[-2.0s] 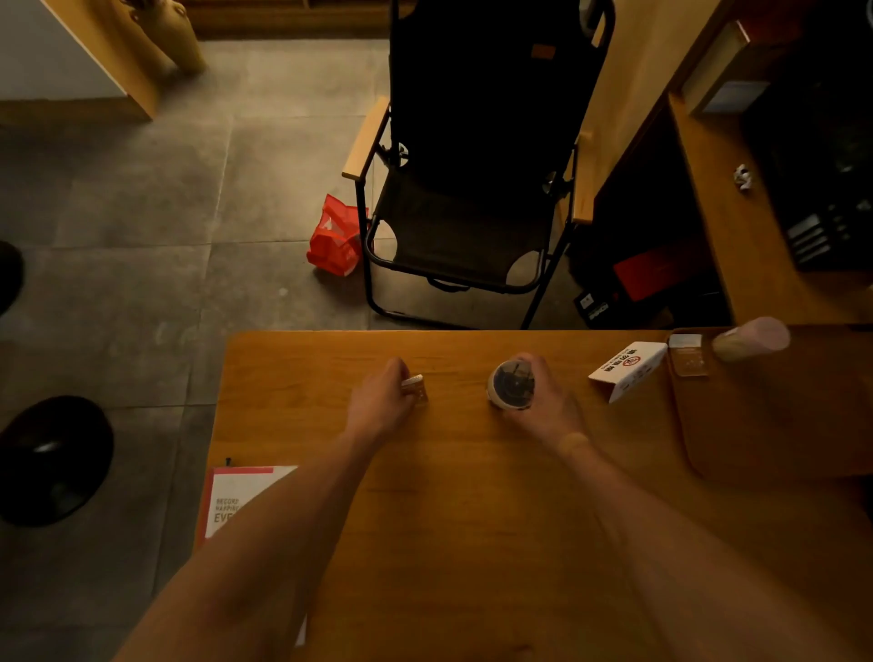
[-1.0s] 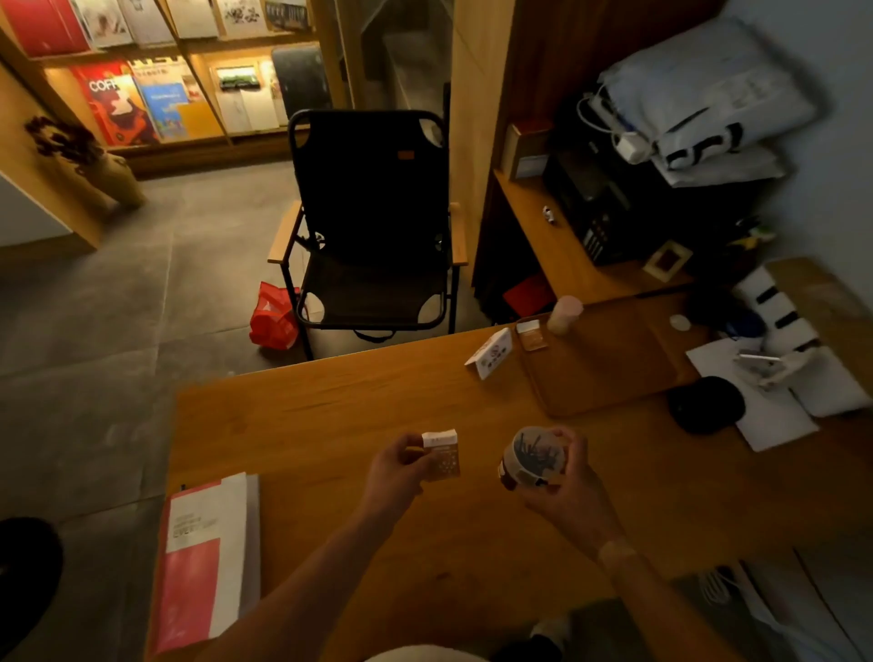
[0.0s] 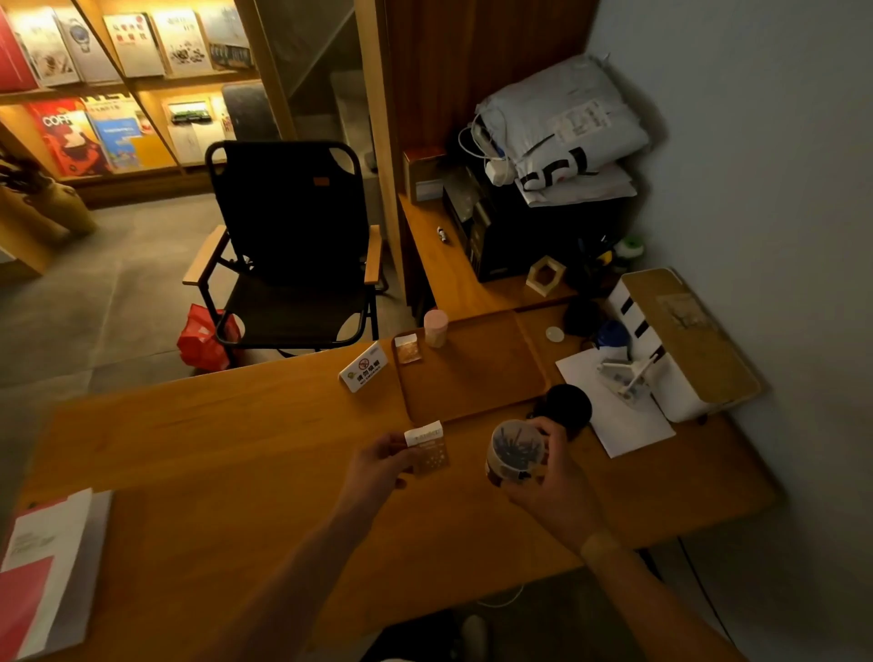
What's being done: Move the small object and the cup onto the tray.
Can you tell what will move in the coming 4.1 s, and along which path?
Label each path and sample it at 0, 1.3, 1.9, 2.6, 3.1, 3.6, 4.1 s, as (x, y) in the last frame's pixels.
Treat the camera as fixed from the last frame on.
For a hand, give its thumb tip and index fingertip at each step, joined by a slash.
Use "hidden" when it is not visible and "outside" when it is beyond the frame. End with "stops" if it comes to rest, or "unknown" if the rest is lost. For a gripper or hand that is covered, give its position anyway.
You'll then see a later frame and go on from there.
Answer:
small clear box with white label: (427, 446) (471, 350) (479, 356) (477, 349) (474, 335) stops
translucent plastic cup with dark contents: (516, 452) (514, 330) (512, 338) (509, 329) (506, 314) stops
left hand: (416, 448)/(419, 441) (466, 346)/(461, 340) (472, 350)/(465, 345) (492, 383)/(480, 355) (494, 365)/(479, 336) stops
right hand: (496, 485)/(524, 426) (506, 347)/(519, 312) (505, 358)/(516, 318) (516, 365)/(516, 330) (514, 348)/(510, 314) (516, 344)/(511, 309) (523, 343)/(514, 310)

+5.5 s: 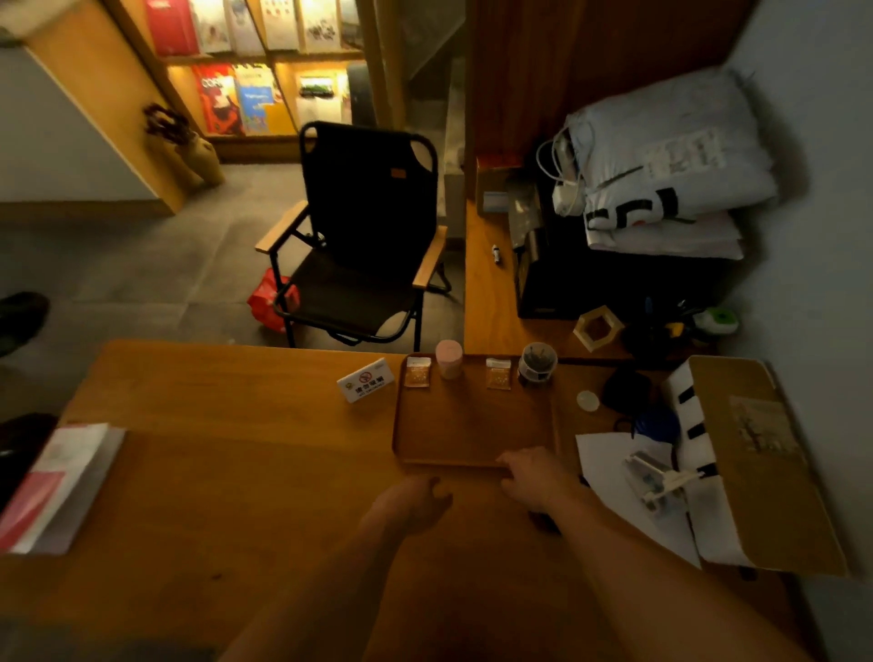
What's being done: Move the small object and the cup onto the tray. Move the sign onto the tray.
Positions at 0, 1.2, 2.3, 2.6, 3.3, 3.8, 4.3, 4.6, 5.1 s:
white no-smoking sign: (366, 379) (366, 379) (367, 378) (370, 377) (363, 378) (380, 387) (425, 415) stops
left hand: (450, 494)/(441, 477) (228, 501)/(239, 479) (350, 403)/(346, 371) (355, 399)/(352, 372) (350, 397)/(347, 375) (372, 410)/(368, 386) (406, 427)/(411, 399) stops
right hand: (501, 479)/(496, 461) (343, 522)/(355, 503) (334, 509)/(353, 466) (334, 509)/(352, 464) (338, 505)/(354, 464) (381, 518)/(416, 481) (428, 495)/(477, 487) stops

